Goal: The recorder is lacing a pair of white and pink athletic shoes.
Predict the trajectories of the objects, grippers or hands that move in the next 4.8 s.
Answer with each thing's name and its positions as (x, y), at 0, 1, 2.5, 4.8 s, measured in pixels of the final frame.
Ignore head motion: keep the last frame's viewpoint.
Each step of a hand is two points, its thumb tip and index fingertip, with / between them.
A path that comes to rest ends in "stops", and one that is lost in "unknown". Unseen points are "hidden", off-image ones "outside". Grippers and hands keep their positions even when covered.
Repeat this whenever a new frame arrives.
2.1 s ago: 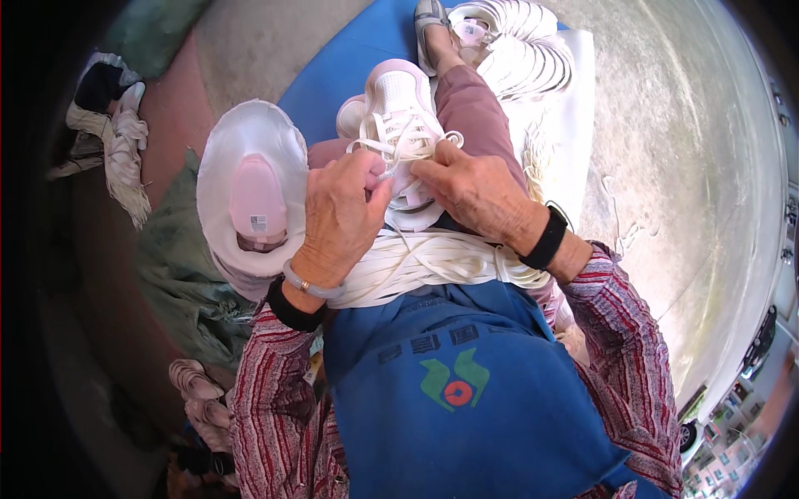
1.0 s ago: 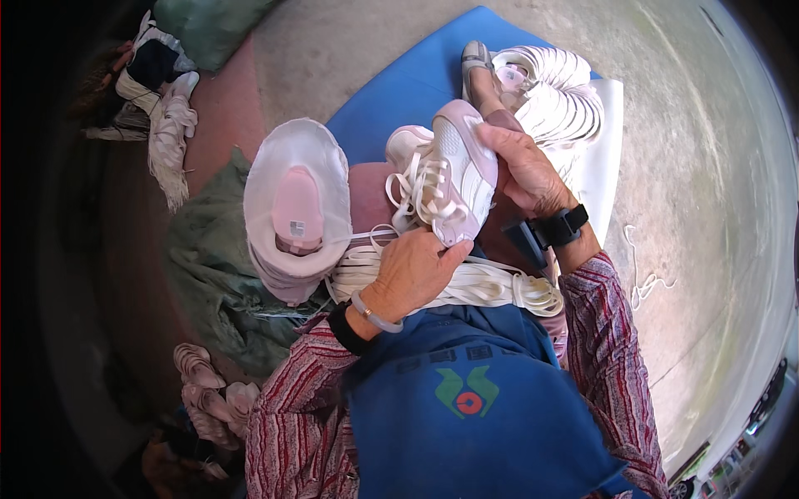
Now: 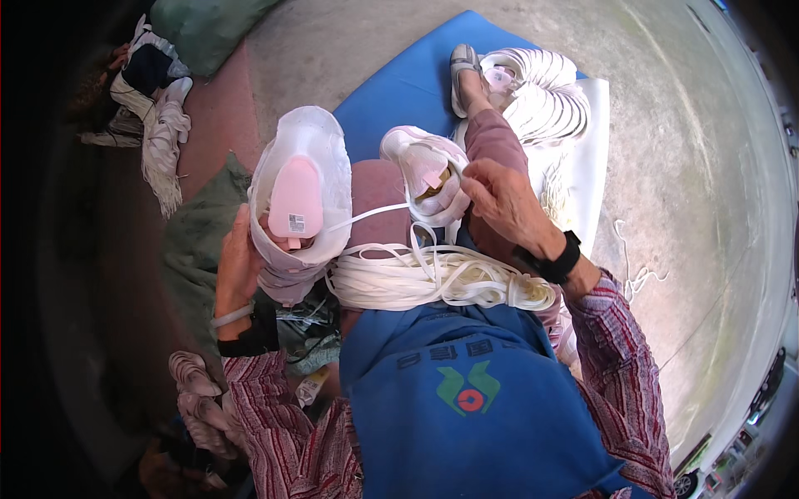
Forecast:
white and pink shoe upper: (427, 172) (429, 177) (452, 171) (445, 170)
bundle of white shoelaces: (434, 277) (434, 277) (434, 277) (415, 272)
left hand: (238, 208)/(265, 210) (425, 146)/(424, 166) (433, 231)/(447, 173) (526, 282)/(536, 227)
right hand: (465, 185)/(468, 182) (452, 198)/(455, 189) (490, 192)/(494, 185) unknown

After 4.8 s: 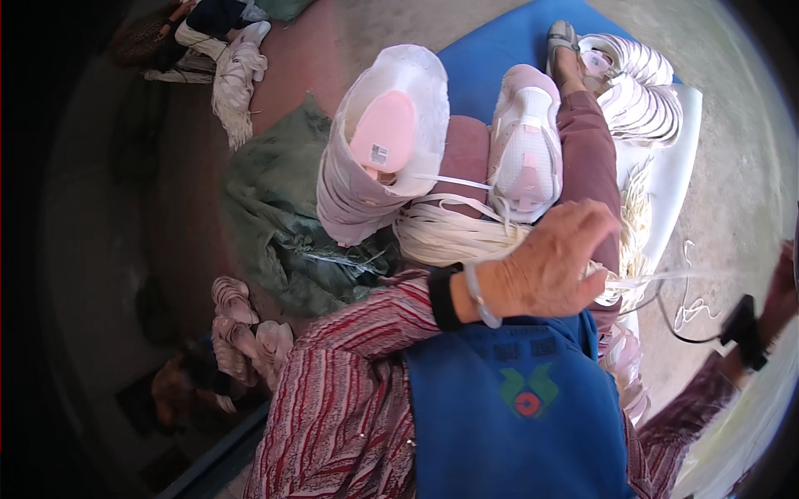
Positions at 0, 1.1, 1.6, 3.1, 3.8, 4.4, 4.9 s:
single white shoelace: hidden (490, 202) (468, 200) (553, 118) (535, 137) stops
bundle of white shoelaces: (481, 237) (520, 217) (511, 249) (526, 243) stops
left hand: (591, 273)/(613, 217) (280, 143)/(298, 153) (305, 176)/(299, 167) (413, 106)/(434, 92) (525, 143)/(520, 132) (529, 134)/(526, 127) (524, 130)/(524, 124)

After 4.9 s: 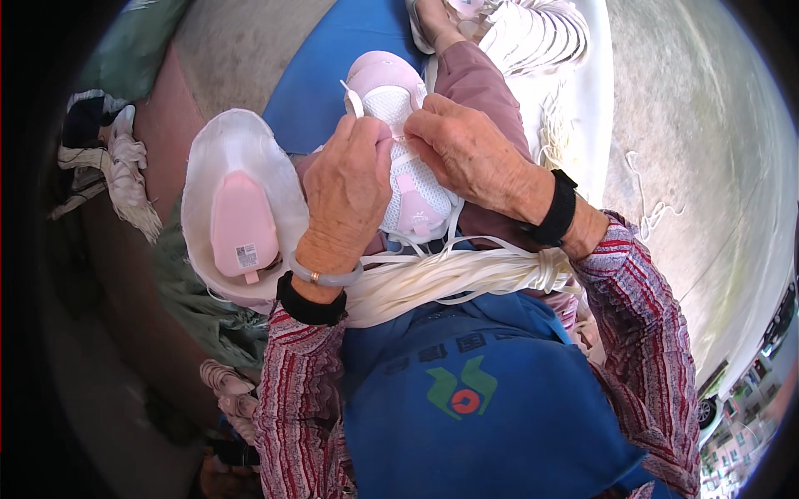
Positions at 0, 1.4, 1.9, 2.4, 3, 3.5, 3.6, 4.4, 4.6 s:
single white shoelace: (399, 137) (389, 141) (395, 141) (361, 198) (357, 191) (371, 199) (376, 200) (205, 251) (192, 256)
bundle of white shoelaces: (447, 277) (447, 277) (447, 277) (447, 277) (447, 277) (447, 277) (447, 277) (411, 284) (448, 278)
left hand: (386, 142)/(381, 135) (378, 155)/(368, 143) (375, 150)/(368, 142) (338, 158)/(343, 154) (342, 210)/(358, 190) (372, 204)/(387, 197) (389, 208)/(408, 199) unknown
right hand: (415, 141)/(421, 137) (410, 138)/(403, 127) (418, 134)/(417, 125) (372, 189)/(359, 188) (389, 184)/(369, 189) (380, 194)/(369, 194) (385, 182)/(376, 182) (457, 278)/(462, 262) (459, 253)/(460, 238)

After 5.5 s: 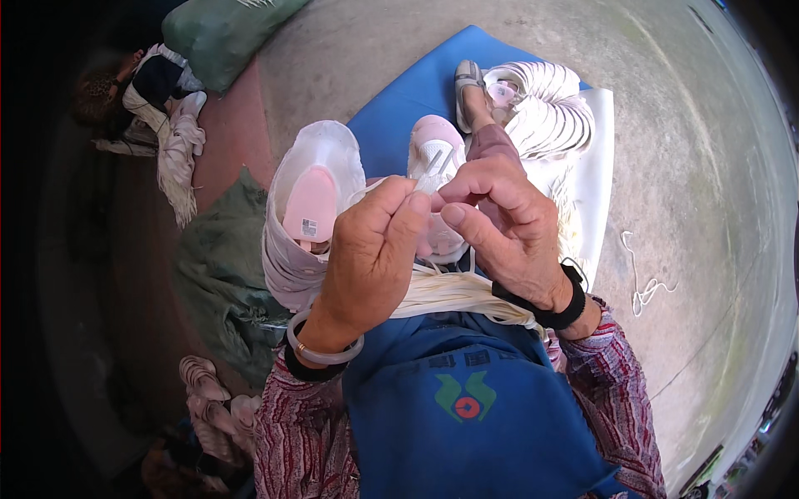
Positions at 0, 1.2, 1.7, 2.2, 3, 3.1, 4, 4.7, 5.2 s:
left hand: (418, 197)/(433, 202) (170, 249)/(180, 227) (405, 214)/(409, 211) (402, 210)/(405, 213) (404, 184)/(400, 185) (408, 181)/(402, 181) (405, 172)/(404, 180) (415, 176)/(408, 170) (414, 200)/(412, 168)
right hand: (443, 218)/(437, 191) (736, 198)/(738, 181) (466, 198)/(463, 197) (469, 188)/(470, 189) (457, 178)/(457, 173) (461, 178)/(461, 180) (460, 177)/(464, 180) (457, 176)/(460, 179) (461, 207)/(467, 185)

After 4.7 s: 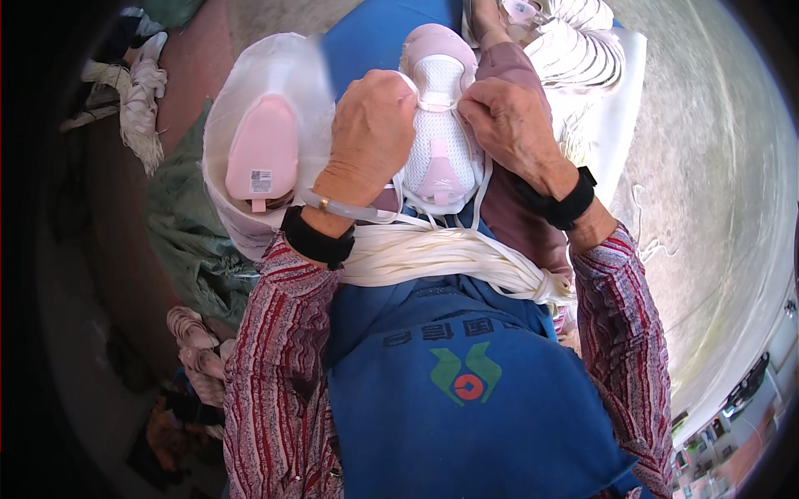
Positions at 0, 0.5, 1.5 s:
single white shoelace: (437, 107) (434, 105) (454, 97)
left hand: (407, 99)/(398, 92) (405, 132)/(403, 89) (440, 114)/(433, 100)
right hand: (466, 103)/(469, 106) (468, 143)/(478, 116) (470, 126)/(471, 113)

